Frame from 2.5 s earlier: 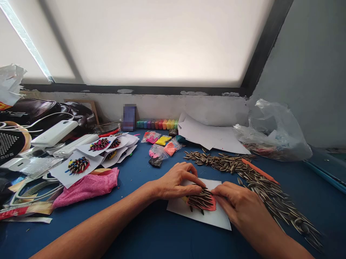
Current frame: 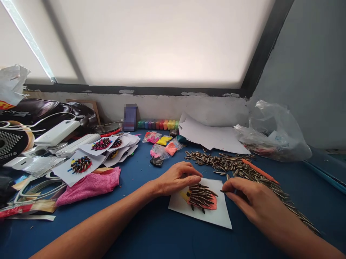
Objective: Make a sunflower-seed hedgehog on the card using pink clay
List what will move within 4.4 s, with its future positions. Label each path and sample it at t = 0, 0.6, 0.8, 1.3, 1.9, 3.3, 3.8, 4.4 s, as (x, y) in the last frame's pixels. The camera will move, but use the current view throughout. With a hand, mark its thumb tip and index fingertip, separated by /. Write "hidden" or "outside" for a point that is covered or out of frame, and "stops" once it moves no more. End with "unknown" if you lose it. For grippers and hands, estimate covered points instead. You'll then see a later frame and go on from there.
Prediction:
striped sunflower seed: (222, 191) (217, 199) (215, 197) (214, 196) (214, 196) (212, 194) (216, 198) (216, 198)
left hand: (204, 178)/(204, 180) (204, 178)/(204, 180) (204, 180)/(205, 182) (205, 184)/(205, 186) (206, 184)/(205, 186) stops
right hand: (226, 190)/(222, 196) (222, 199)/(224, 210) (220, 196)/(220, 206) (220, 196)/(220, 204) (219, 196)/(222, 208) (216, 192)/(207, 196) (222, 186)/(213, 186) (253, 173)/(250, 178)

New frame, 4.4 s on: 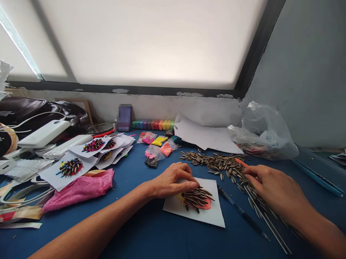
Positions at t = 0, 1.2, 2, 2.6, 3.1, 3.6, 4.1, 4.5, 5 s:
striped sunflower seed: hidden hidden (220, 177) (212, 200) (208, 199) (208, 199) (208, 198) (210, 201) (210, 201)
left hand: (201, 186)/(201, 188) (199, 180)/(200, 181) (198, 180)/(200, 181) (199, 180)/(199, 180) (199, 180)/(199, 181) (199, 181)/(199, 181) (200, 181)/(199, 181) (199, 179)/(199, 182) (194, 172)/(196, 177)
right hand: (245, 172)/(242, 176) (228, 172)/(220, 170) (226, 179)/(221, 182) (216, 199)/(214, 207) (213, 198)/(214, 207) (213, 198)/(212, 207) (213, 197)/(214, 210) (221, 191)/(227, 201) (226, 179)/(220, 177)

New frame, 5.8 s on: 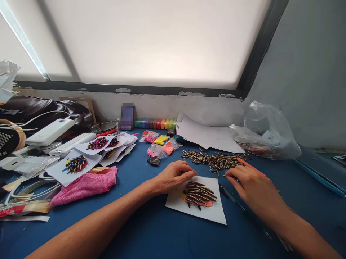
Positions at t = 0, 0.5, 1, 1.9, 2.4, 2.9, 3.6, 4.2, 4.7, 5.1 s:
striped sunflower seed: (225, 176) (214, 200) (210, 199) (209, 199) (209, 199) (208, 199) (210, 200) (210, 200) hidden hidden
right hand: (228, 177)/(226, 182) (219, 199)/(218, 208) (216, 199)/(215, 207) (214, 197)/(216, 209) (215, 199)/(215, 209) (214, 196)/(213, 207) (223, 193)/(224, 202) (231, 179)/(228, 184) (220, 174)/(216, 172) (220, 166)/(210, 159)

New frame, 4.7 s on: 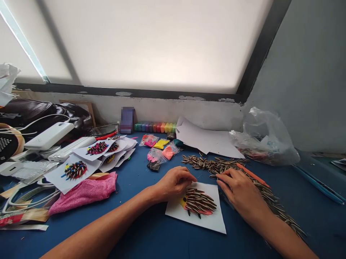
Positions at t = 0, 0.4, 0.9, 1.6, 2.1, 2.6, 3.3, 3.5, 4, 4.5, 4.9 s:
striped sunflower seed: hidden hidden hidden hidden hidden hidden hidden hidden (223, 172) (212, 195) (211, 207)
right hand: (219, 180)/(215, 178) (220, 172)/(210, 164) (228, 174)/(224, 177) (235, 172)/(235, 174) (224, 177)/(224, 173) (223, 177)/(223, 172) (225, 176)/(225, 169) (226, 174)/(226, 168) (220, 175)/(221, 170) (216, 193)/(214, 200) (216, 207)/(213, 213)

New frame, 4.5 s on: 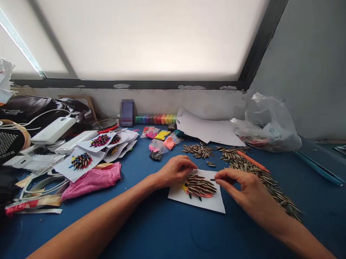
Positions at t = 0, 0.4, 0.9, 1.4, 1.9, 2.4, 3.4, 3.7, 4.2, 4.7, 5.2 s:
small bag of black clay: (156, 155) (156, 155) (156, 155) (156, 155) (156, 155) (156, 155) (156, 155) (156, 155) (156, 155) (156, 155) (154, 148)
striped sunflower seed: (213, 180) (212, 190) (209, 192) (207, 194) (208, 195) stops
left hand: (193, 169)/(198, 171) (192, 168)/(198, 171) (192, 168)/(198, 171) (193, 168)/(198, 170) (192, 168)/(198, 171) (191, 168)/(198, 171) (183, 160)/(188, 161) (183, 163)/(188, 163) (184, 161)/(189, 163) (184, 165)/(186, 167) (175, 151)/(178, 137)
right hand: (217, 177)/(215, 184) (217, 189)/(214, 195) (214, 191)/(211, 197) (213, 192)/(208, 198) (213, 194)/(212, 204) (214, 193)/(215, 201) (230, 184)/(234, 190) (237, 181)/(238, 188) (226, 180)/(220, 178) (229, 181)/(217, 177) (222, 181)/(220, 185)

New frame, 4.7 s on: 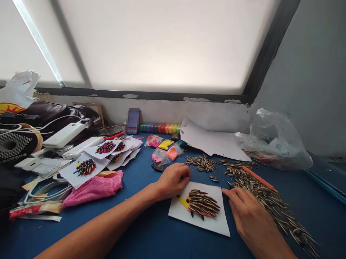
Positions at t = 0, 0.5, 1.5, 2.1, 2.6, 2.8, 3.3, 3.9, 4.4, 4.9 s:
small bag of pink clay: (158, 155) (158, 155) (158, 155) (164, 155) (193, 164) (179, 155) (197, 166) (203, 173) (203, 176) (206, 175)
small bag of black clay: (158, 166) (157, 159) (155, 144) (192, 176) (190, 173) (184, 167) (170, 151) stops
small bag of orange clay: (173, 153) (173, 153) (173, 153) (173, 153) (174, 156) (168, 154) (152, 149) stops
left hand: (186, 178)/(188, 180) (177, 162)/(181, 148) (161, 142)/(163, 139) (162, 153)/(162, 150) (199, 155)/(195, 163) (185, 149)/(182, 152) (204, 164)/(202, 164) (204, 167)/(201, 171) (206, 179)/(203, 169) (207, 165)/(202, 169)
right hand: (233, 200)/(220, 194) (225, 199)/(223, 204) (222, 204)/(219, 205) (226, 204)/(223, 205) (228, 203)/(223, 202) (230, 201)/(225, 199) (217, 169)/(216, 166) (215, 173)/(215, 182) (212, 176)/(214, 184) (218, 171)/(218, 183)

